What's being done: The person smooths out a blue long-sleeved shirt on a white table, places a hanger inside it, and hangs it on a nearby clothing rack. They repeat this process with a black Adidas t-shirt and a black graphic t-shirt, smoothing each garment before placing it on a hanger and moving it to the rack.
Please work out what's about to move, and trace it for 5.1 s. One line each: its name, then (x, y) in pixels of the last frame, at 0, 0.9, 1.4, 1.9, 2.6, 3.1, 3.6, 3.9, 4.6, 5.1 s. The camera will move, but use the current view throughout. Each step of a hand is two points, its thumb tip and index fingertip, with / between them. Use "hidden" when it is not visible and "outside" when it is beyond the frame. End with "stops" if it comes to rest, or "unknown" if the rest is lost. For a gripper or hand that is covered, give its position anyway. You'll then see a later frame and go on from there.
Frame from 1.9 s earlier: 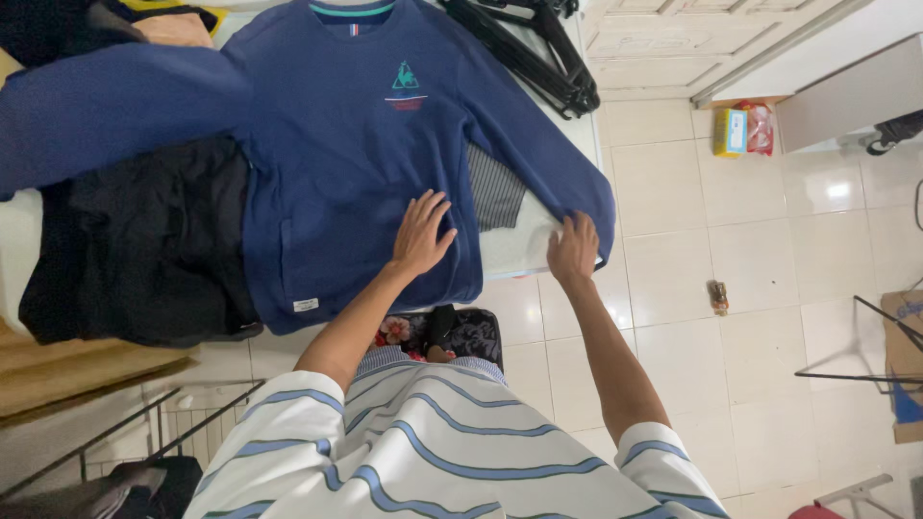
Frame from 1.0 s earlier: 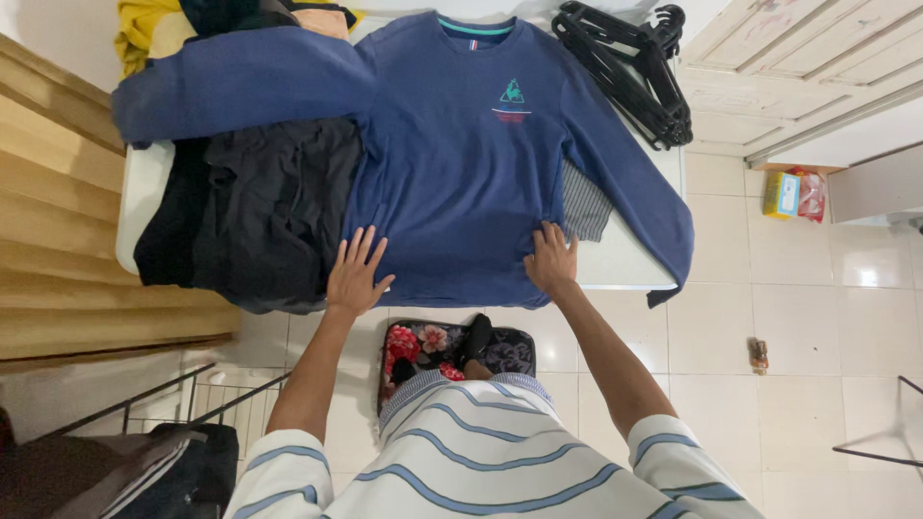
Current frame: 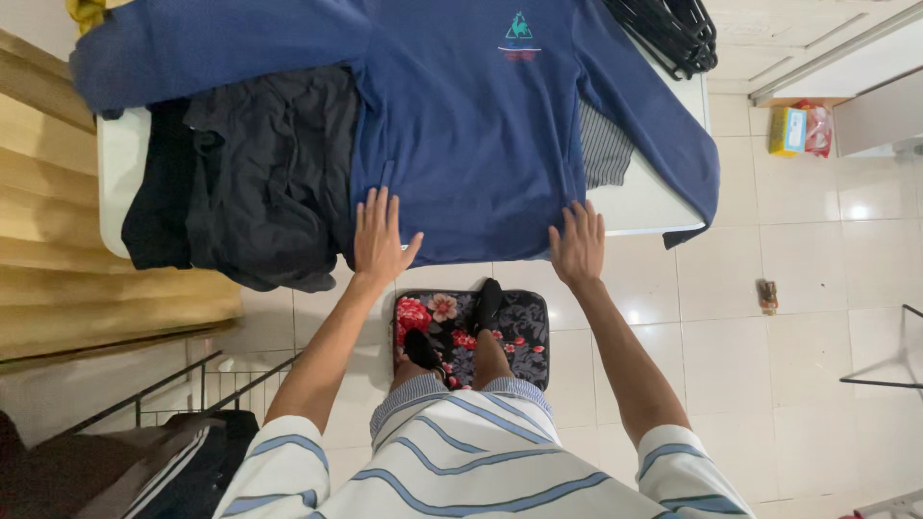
left hand: (419, 234)/(393, 196) (420, 216)/(410, 199) (479, 162)/(468, 116) (432, 168)/(419, 126) (466, 42)/outside (391, 9)/outside (433, 7)/outside (383, 4)/outside (424, 102)/(411, 56) (475, 174)/(466, 133)
right hand: (548, 231)/(564, 207) (548, 208)/(549, 197) (503, 152)/(502, 111) (552, 145)/(554, 108) (464, 26)/outside (496, 13)/outside (471, 12)/outside (526, 29)/outside (526, 106)/(542, 70) (488, 167)/(497, 127)

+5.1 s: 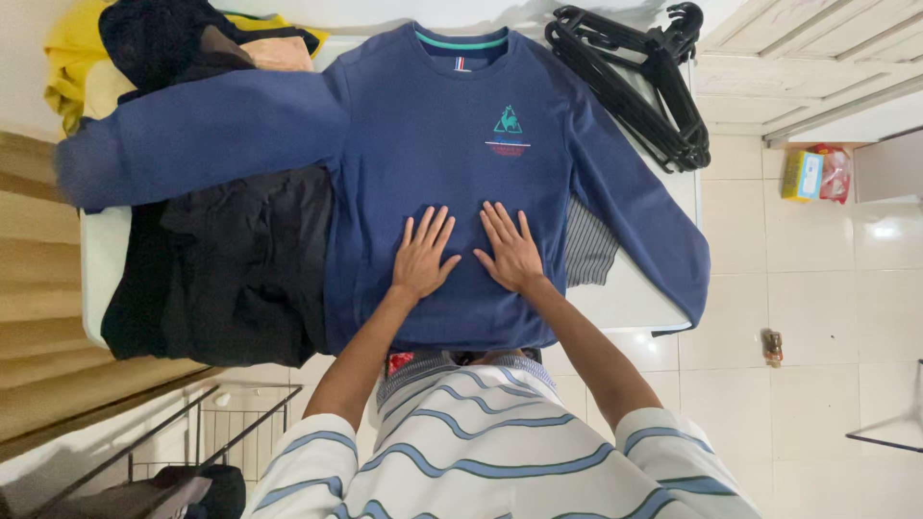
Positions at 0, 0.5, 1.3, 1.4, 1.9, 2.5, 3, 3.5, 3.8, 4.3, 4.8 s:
black plastic hanger: hidden hidden hidden hidden hidden hidden (689, 78) (684, 91) (688, 93) (645, 115) (531, 163)
left hand: (459, 257)/(451, 217) (406, 294)/(395, 258) (405, 305)/(398, 270) (404, 304)/(400, 270) (391, 285)/(388, 268) (466, 206)/(464, 198) (627, 127)/(629, 109) (646, 111)/(649, 105) (653, 112)/(650, 106) (582, 127)/(588, 117) (461, 162)/(461, 157)
right hand: (473, 251)/(483, 211) (539, 284)/(552, 247) (551, 297)/(565, 262) (551, 297)/(566, 262) (542, 292)/(562, 256) (641, 235)/(642, 232) (733, 147)/(735, 146) (724, 136)/(727, 132) (731, 132)/(733, 130) (696, 160)/(696, 157) (594, 207)/(597, 192)

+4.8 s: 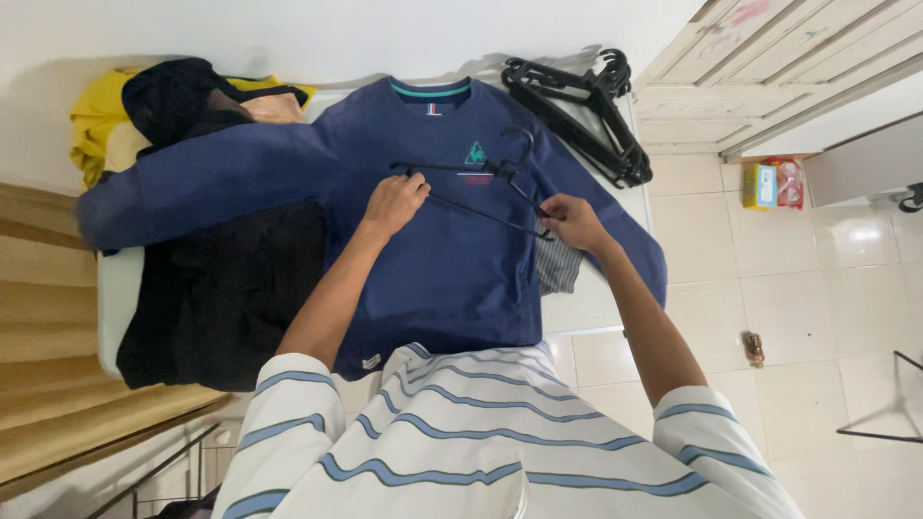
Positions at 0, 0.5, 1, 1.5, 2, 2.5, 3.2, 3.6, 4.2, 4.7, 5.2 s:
blue long-sleeved shirt: (433, 219) (433, 219) (433, 219) (433, 219) (434, 219) (435, 231) (455, 265) (457, 268) (443, 258) stops
black plastic hanger: (483, 187) (461, 196) (468, 199) (462, 212) (458, 216) (465, 226) (492, 237) (532, 252) (516, 177) (493, 158) (491, 162)
left hand: (423, 192)/(423, 188) (400, 206)/(403, 194) (367, 163)/(362, 159) (371, 151)/(357, 121) (387, 137)/(367, 129) (401, 174)/(389, 162) (444, 214)/(426, 197) (437, 216)/(433, 209) (409, 173)/(416, 168) (402, 150)/(404, 145) (421, 160)/(424, 151)
right hand: (543, 221)/(544, 208) (474, 174)/(485, 185) (466, 169)/(491, 191) (462, 186)/(483, 196) (456, 193)/(475, 204) (460, 199)/(476, 196) (498, 222)/(508, 234) (539, 224)/(546, 243) (539, 158)/(540, 174) (517, 142)/(524, 151) (505, 144)/(514, 151)

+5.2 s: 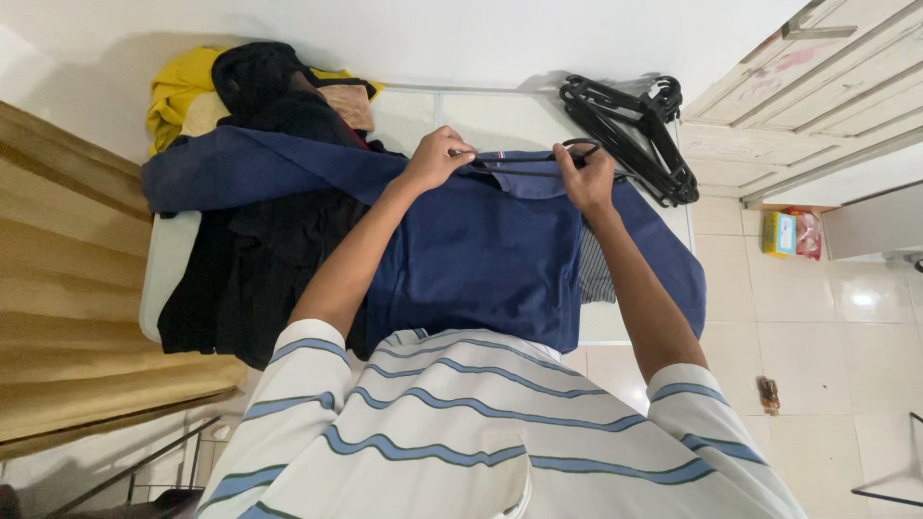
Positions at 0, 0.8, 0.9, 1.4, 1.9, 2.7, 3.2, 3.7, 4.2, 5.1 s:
blue long-sleeved shirt: (483, 248) (486, 251) (488, 251) (487, 246) (484, 247) (482, 242) (488, 249) (492, 258) (489, 260) (503, 310)
black plastic hanger: (541, 164) (516, 165) (516, 163) (507, 139) (508, 145) (482, 146) (501, 157) (503, 167) (523, 177) (553, 236)
left hand: (472, 158)/(475, 150) (508, 162)/(507, 150) (512, 169)/(511, 152) (501, 138)/(500, 126) (497, 144)/(498, 135) (471, 145)/(472, 135) (487, 163)/(488, 153) (484, 169)/(485, 160) (466, 174)/(461, 151) (481, 246)/(467, 233)
right hand: (558, 147)/(564, 157) (518, 145)/(526, 169) (520, 144)/(527, 168) (525, 177)/(536, 176) (530, 181)/(535, 169) (568, 154)/(571, 146) (526, 161)/(528, 154) (545, 188)/(542, 173) (565, 203)/(568, 189) (600, 263)/(603, 248)

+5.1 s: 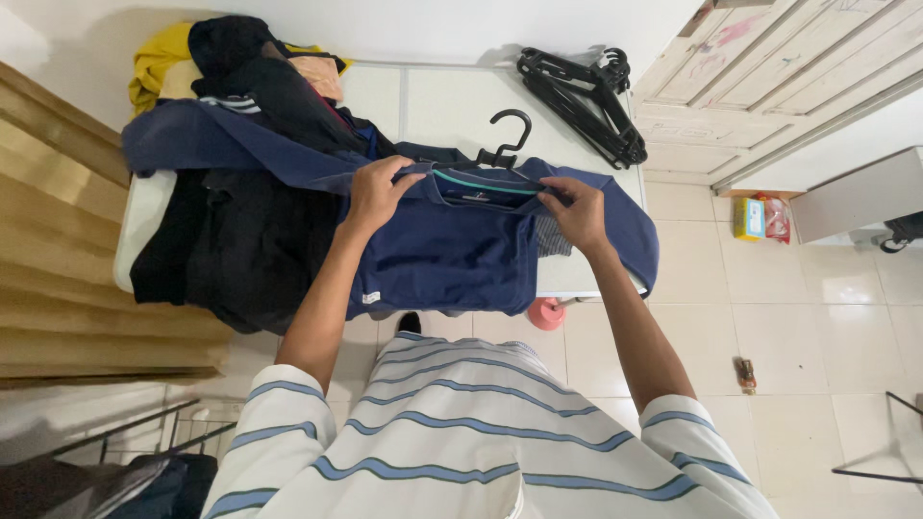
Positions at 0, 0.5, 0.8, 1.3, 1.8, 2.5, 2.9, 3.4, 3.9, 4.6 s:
blue long-sleeved shirt: (450, 245) (473, 296) (487, 320) (459, 368) (416, 431) (406, 509) outside outside outside outside
black plastic hanger: (493, 167) (508, 224) (517, 271) (488, 329) (443, 409) (399, 450) (359, 471) (280, 518) (253, 501) (219, 472)
left hand: (422, 175)/(410, 163) (432, 252)/(416, 242) (440, 309)/(423, 299) (407, 378)/(392, 368) (363, 465)/(344, 453) (312, 517)/(293, 502) outside outside outside outside
right hand: (542, 196)/(545, 181) (557, 248)/(557, 231) (566, 288)/(566, 272) (547, 339)/(543, 320) (519, 412)/(514, 393) (481, 442)/(475, 423) (442, 455)/(436, 436) (378, 480)/(368, 462) (346, 474)/(334, 450) (337, 435)/(330, 423)

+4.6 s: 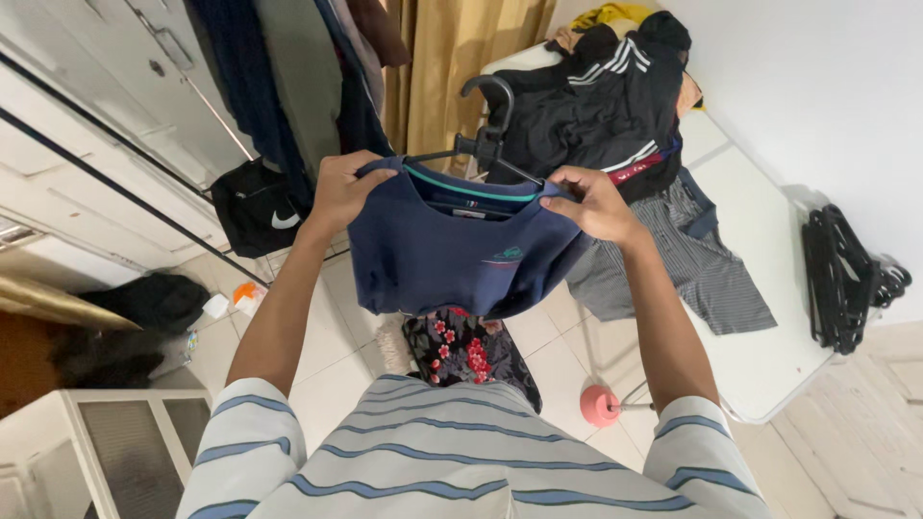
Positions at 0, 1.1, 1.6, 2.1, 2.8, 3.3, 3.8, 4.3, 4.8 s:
blue long-sleeved shirt: (459, 252) (381, 186) (344, 137) (312, 59) outside outside outside outside outside
black plastic hanger: (479, 154) (414, 69) outside outside outside outside outside outside outside
left hand: (392, 172)/(388, 164) (324, 80)/(323, 70) (290, 9)/outside outside outside outside outside outside outside
right hand: (543, 204)/(546, 194) (486, 129)/(488, 124) (440, 69)/(443, 66) outside outside outside outside outside outside

